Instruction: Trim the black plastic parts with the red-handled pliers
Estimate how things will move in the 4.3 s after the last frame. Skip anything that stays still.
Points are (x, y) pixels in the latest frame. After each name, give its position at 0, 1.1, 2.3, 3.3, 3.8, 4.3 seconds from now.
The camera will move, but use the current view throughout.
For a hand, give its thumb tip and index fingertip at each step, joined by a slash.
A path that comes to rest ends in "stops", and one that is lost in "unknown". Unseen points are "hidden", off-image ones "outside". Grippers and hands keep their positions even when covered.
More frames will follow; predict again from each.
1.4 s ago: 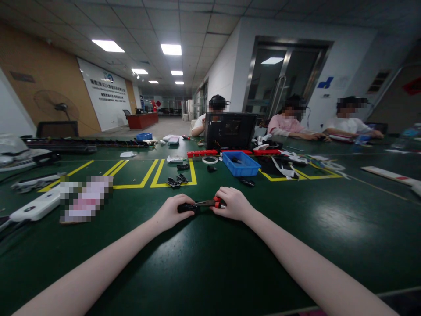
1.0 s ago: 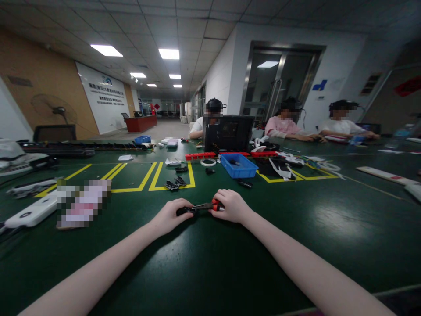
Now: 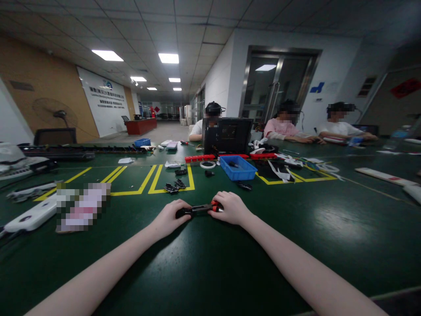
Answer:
red-handled pliers: (211, 207) (215, 202) (211, 202) (208, 203) (208, 202) (210, 199)
right hand: (210, 212)/(215, 205) (220, 209)/(222, 201) (217, 205)/(215, 194) (215, 205)/(213, 195) (215, 204)/(212, 195) (217, 201)/(213, 191)

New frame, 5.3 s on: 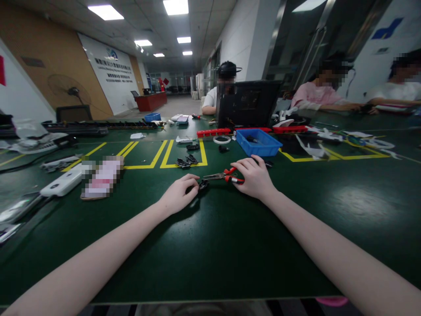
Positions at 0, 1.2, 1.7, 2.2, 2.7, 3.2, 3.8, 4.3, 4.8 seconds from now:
right hand: (233, 178)/(231, 166) (233, 178)/(231, 168) (233, 178)/(230, 168) (233, 176)/(230, 166) (233, 178)/(229, 166) (227, 183)/(230, 172) (226, 184)/(232, 174) (231, 182)/(232, 174) (233, 180)/(232, 173)

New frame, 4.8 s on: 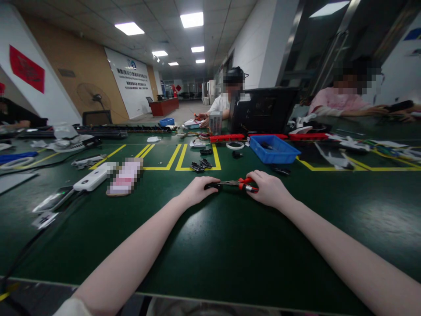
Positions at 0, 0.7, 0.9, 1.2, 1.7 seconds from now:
left hand: (217, 190)/(222, 181) (220, 191)/(216, 185) (220, 192)/(215, 185) (222, 195)/(214, 189) (223, 193)/(214, 190)

